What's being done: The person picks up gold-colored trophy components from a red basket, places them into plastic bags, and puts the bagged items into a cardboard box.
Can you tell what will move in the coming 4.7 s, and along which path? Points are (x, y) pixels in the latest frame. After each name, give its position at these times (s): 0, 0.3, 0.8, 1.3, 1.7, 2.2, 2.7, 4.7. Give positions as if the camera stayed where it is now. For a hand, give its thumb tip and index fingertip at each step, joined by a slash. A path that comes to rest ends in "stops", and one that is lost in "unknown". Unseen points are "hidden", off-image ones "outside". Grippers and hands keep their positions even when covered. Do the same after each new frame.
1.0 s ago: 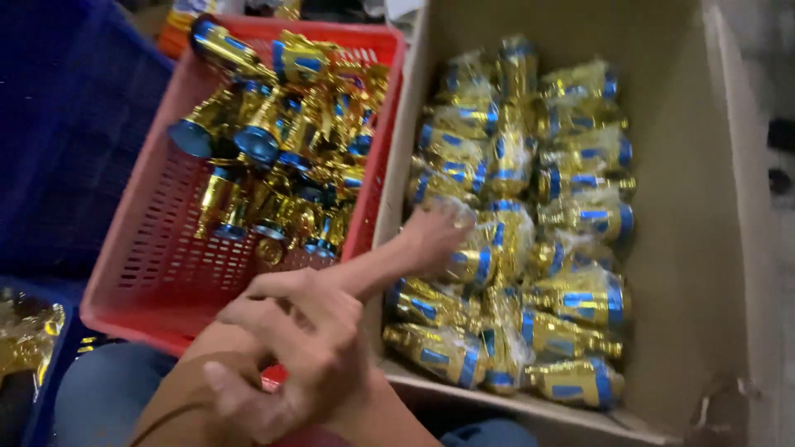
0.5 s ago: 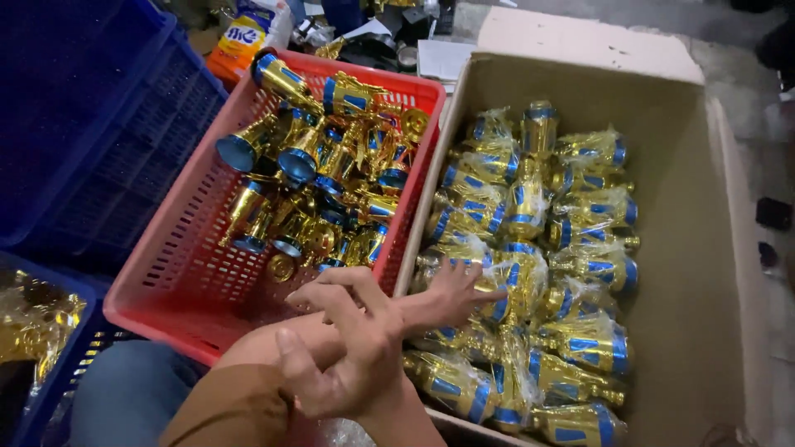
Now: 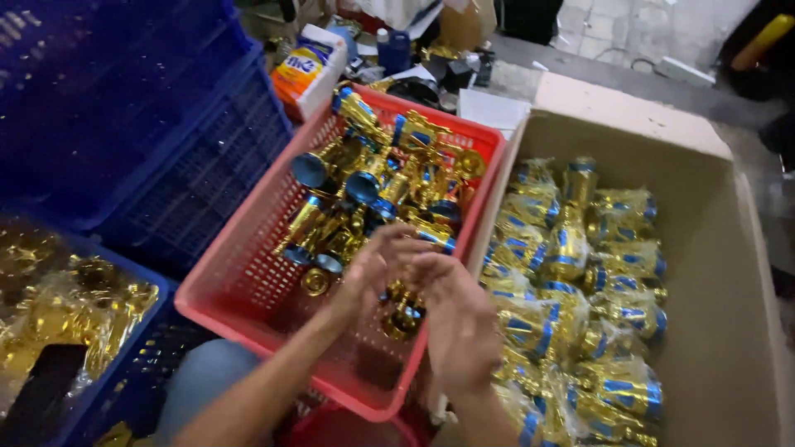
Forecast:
left hand: (393, 257)/(423, 234) (400, 298)/(415, 259) (335, 267)/(337, 275) (313, 229)/(381, 246) (341, 241)/(380, 274) (425, 382)/(445, 286) (443, 389)/(459, 336) (413, 392)/(441, 329)
right hand: (444, 279)/(409, 265) (463, 264)/(375, 246) (378, 244)/(325, 266) (369, 270)/(367, 239) (388, 286)/(378, 289) (363, 307)/(392, 207) (405, 398)/(371, 294) outside/(339, 400)

